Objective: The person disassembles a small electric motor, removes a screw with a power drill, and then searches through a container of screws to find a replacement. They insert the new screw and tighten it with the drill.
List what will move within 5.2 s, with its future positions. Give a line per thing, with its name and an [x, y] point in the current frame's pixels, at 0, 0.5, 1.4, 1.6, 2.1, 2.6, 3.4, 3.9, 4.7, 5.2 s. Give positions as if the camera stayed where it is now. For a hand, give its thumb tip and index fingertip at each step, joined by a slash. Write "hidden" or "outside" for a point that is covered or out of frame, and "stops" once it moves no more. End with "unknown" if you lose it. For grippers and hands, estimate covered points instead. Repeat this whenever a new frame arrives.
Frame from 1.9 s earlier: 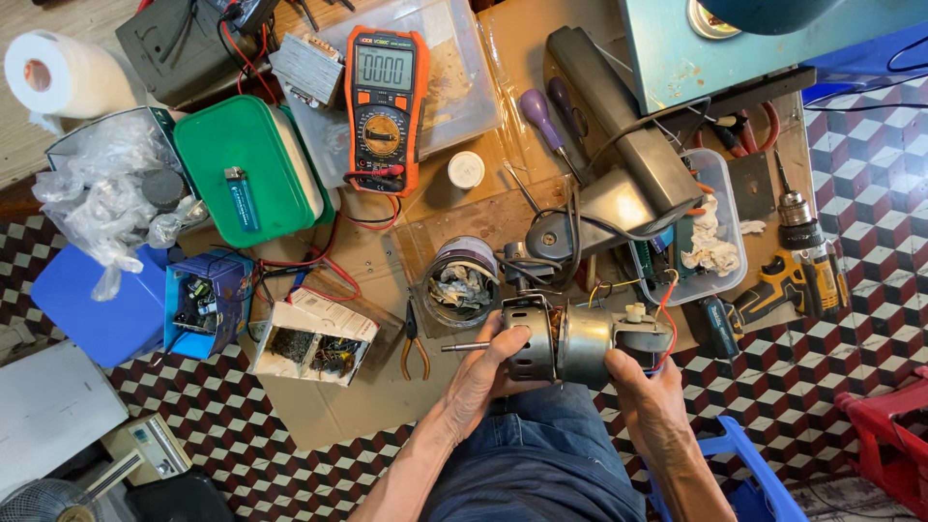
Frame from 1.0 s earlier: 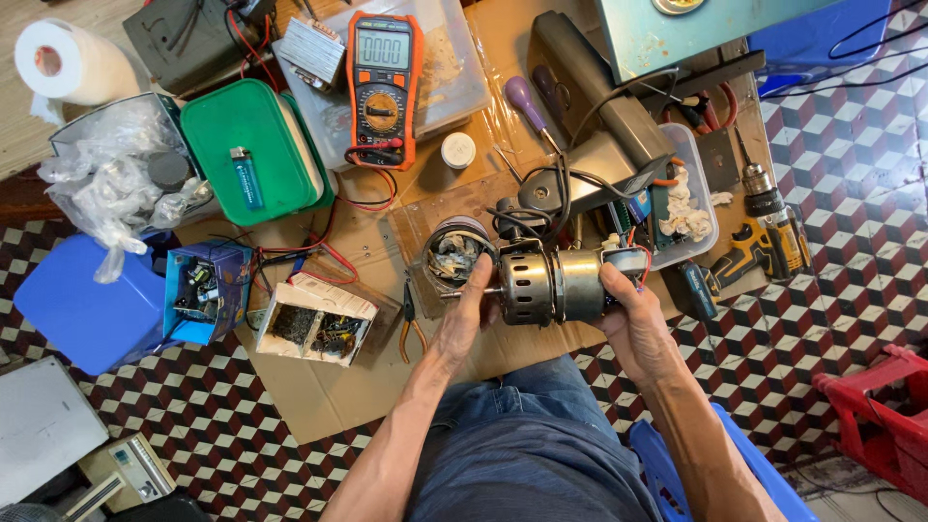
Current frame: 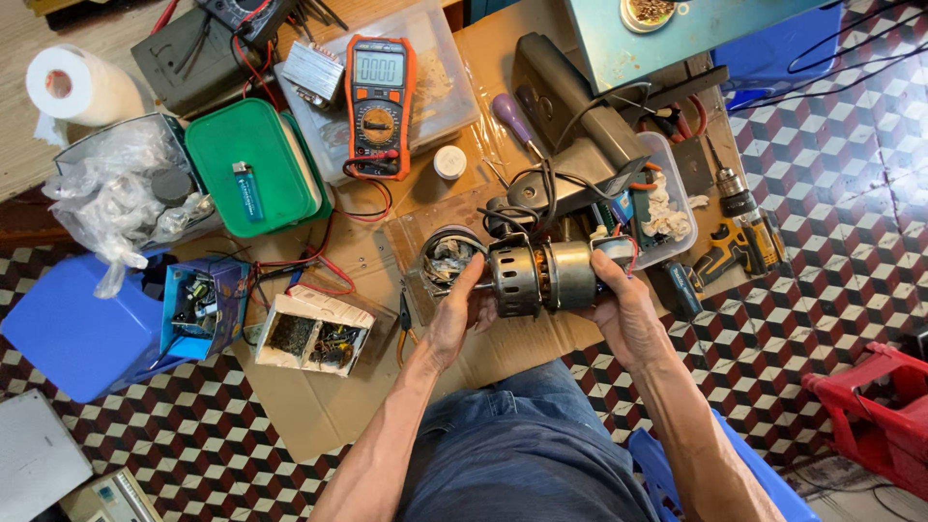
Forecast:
small metal electric motor: [554, 276] [542, 280] [540, 277] [538, 274] [541, 267] [548, 259] [536, 258] [524, 261] [498, 263] [483, 264]
left hand: [474, 259]/[501, 292] [473, 263]/[500, 303] [504, 274]/[509, 252] [500, 277]/[511, 253] [481, 271]/[503, 256] [430, 266]/[468, 249] [433, 267]/[471, 253] [446, 272]/[476, 264] [439, 262]/[439, 245] [428, 261]/[438, 246]
right hand: [603, 257]/[575, 259] [599, 257]/[571, 260] [589, 258]/[573, 257] [586, 258]/[576, 255] [580, 256]/[558, 249] [570, 260]/[555, 242] [554, 256]/[539, 249] [541, 257]/[530, 250] [515, 269]/[493, 257] [507, 268]/[487, 259]

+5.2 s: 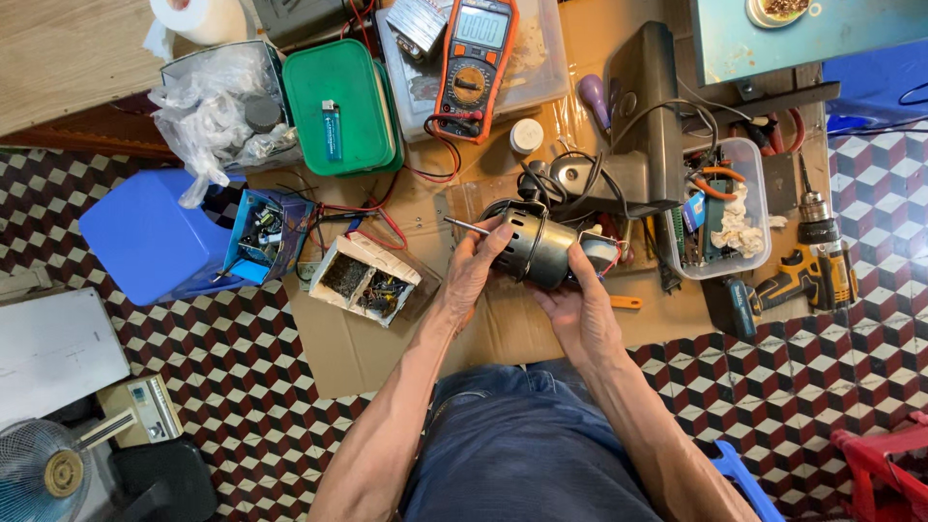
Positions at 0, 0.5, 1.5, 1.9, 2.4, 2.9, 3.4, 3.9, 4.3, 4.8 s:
small metal electric motor: [542, 249] [538, 247] [529, 238] [523, 235] [525, 235] [525, 235] [525, 235] [525, 235] [532, 239] [532, 240]
long thin metal screw: hidden hidden hidden hidden hidden hidden [496, 265] [556, 210] [538, 176] [533, 176]
left hand: [503, 233]/[507, 222] [500, 231]/[501, 218] [476, 256]/[474, 236] [384, 234]/[380, 225] [425, 229]/[421, 218] [433, 228]/[426, 216] [477, 271]/[485, 259] [532, 202]/[533, 184] [535, 186]/[522, 168] [528, 182]/[522, 172]
right hand: [579, 254]/[555, 243] [573, 254]/[551, 245] [547, 246]/[532, 238] [545, 254]/[520, 249] [605, 322]/[592, 321] [546, 337]/[539, 329] [498, 276]/[497, 256] [555, 215]/[553, 201] [551, 182]/[550, 177] [547, 181]/[543, 180]

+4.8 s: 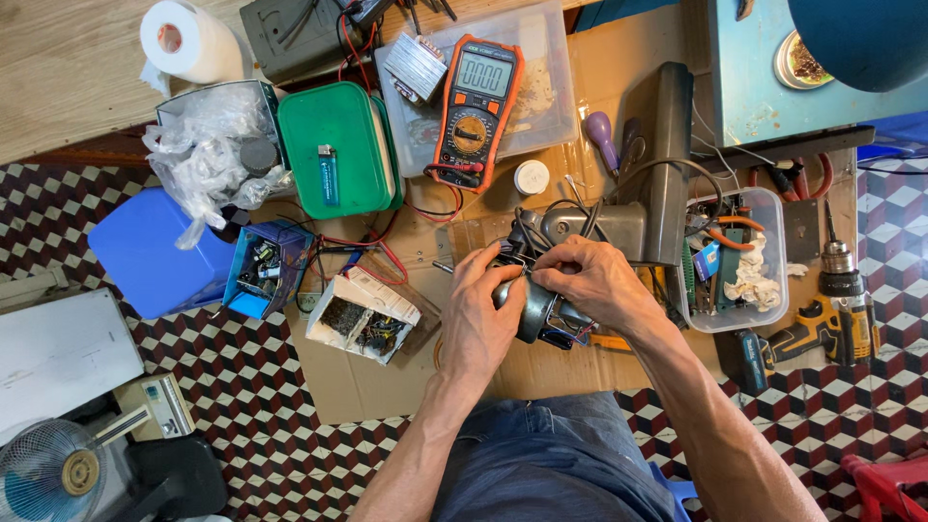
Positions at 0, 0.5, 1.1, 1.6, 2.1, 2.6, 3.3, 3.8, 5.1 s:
small metal electric motor: [531, 304] [528, 299] [525, 302] [525, 301] [523, 300] [517, 303] [513, 301] [509, 302] [518, 301]
long thin metal screw: [528, 268] [525, 268] [522, 263] [521, 264] [511, 263] [500, 269] [499, 269] [488, 274] hidden
left hand: [521, 283]/[516, 268] [523, 333]/[508, 276] [532, 348]/[513, 265] [531, 353]/[512, 271] [496, 339]/[500, 266] [487, 345]/[486, 277] [482, 350]/[470, 280] [480, 350]/[466, 280] [414, 297]/[412, 288]
right hand: [542, 277]/[539, 271] [541, 275]/[539, 269] [533, 273]/[535, 265] [533, 271]/[537, 264] [523, 275]/[524, 268] [511, 282]/[513, 274] [522, 292]/[515, 267] [507, 294]/[501, 275] [640, 398]/[644, 371]

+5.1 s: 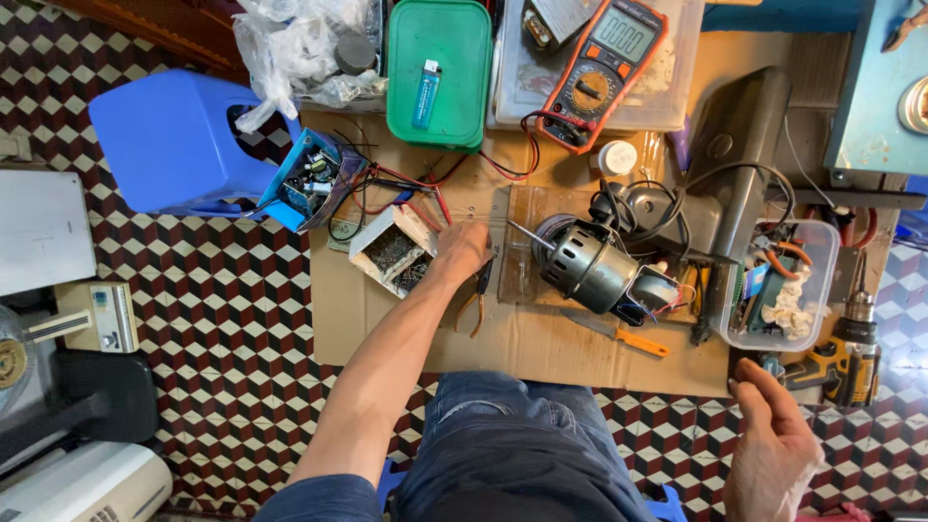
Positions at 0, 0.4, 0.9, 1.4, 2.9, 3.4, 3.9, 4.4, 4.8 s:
yellow and black cordless drill: [838, 367] [838, 367] [838, 367] [838, 367] [741, 358] [740, 359] [732, 355] stops
left hand: [487, 250]/[485, 241] [492, 258]/[490, 252] [507, 281]/[491, 274] [508, 315]/[506, 312] [630, 250]/[616, 243] stops
right hand: [746, 384]/[750, 360] [701, 433]/[714, 415] [732, 490]/[745, 471] [869, 413]/[853, 415] [811, 414]/[792, 390] [812, 412]/[782, 383] [803, 407]/[774, 385] [805, 407]/[776, 386] [802, 401]/[778, 378]

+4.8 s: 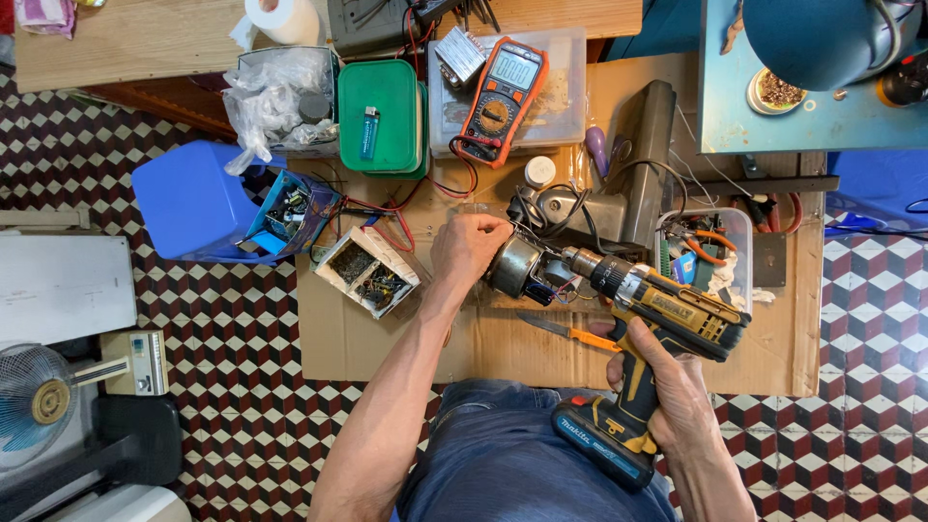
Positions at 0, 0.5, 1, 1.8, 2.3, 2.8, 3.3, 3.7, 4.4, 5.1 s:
yellow and black cordless drill: [657, 326] [655, 327] [659, 321] [661, 318] [662, 316] [663, 317] [664, 319] [665, 320] [738, 402] [681, 471]
left hand: [509, 228]/[504, 227] [508, 229]/[505, 228] [500, 233]/[505, 226] [496, 229]/[506, 228] [494, 230]/[505, 226] [497, 231]/[505, 230] [494, 231]/[501, 226] [493, 232]/[500, 227] [394, 231]/[393, 224] [420, 244]/[412, 233]
right hand: [637, 328]/[632, 317] [640, 330]/[626, 312] [637, 319]/[622, 306] [632, 312]/[621, 302] [629, 309]/[617, 301] [627, 312]/[616, 303] [625, 311]/[614, 300] [623, 310]/[616, 300] [687, 400]/[657, 368] [631, 438]/[615, 412]

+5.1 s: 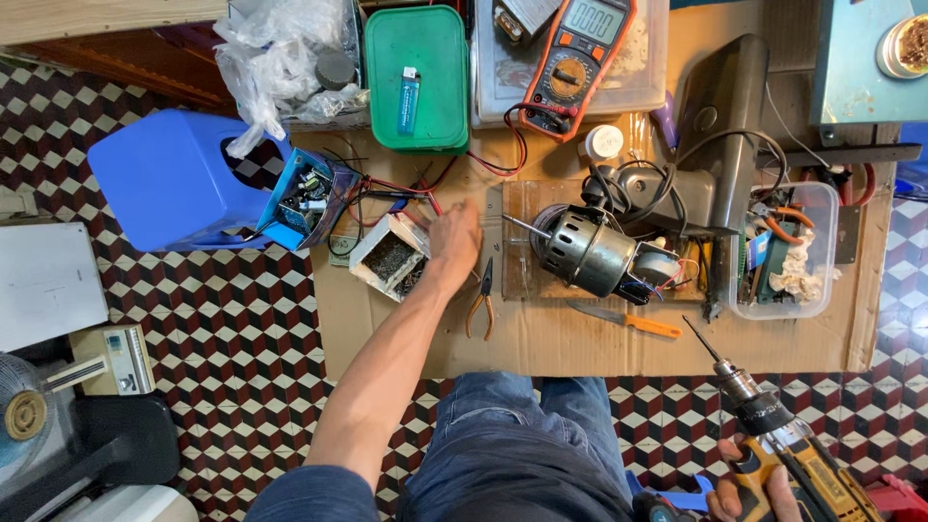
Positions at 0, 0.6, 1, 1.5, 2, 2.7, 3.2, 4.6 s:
yellow and black cordless drill: [786, 467] [778, 476] [785, 499] [760, 477] [767, 474] [761, 468] [746, 470] [778, 487]
white two-compartment box of screws: [394, 260] [394, 260] [394, 260] [394, 260] [390, 267] [383, 277] [380, 277] [387, 287]
left hand: [483, 232]/[473, 219] [504, 250]/[497, 242] [503, 253]/[501, 244] [487, 255]/[483, 245] [485, 291]/[477, 283] [473, 217]/[461, 211] [466, 225]/[459, 219] [470, 259]/[473, 252]
right hand: [764, 448]/[733, 417] [768, 472]/[735, 440] [784, 498]/[748, 463] [755, 465]/[718, 437] [763, 470]/[726, 434] [743, 460]/[713, 428] [720, 456]/[692, 424] [754, 500]/[732, 464]

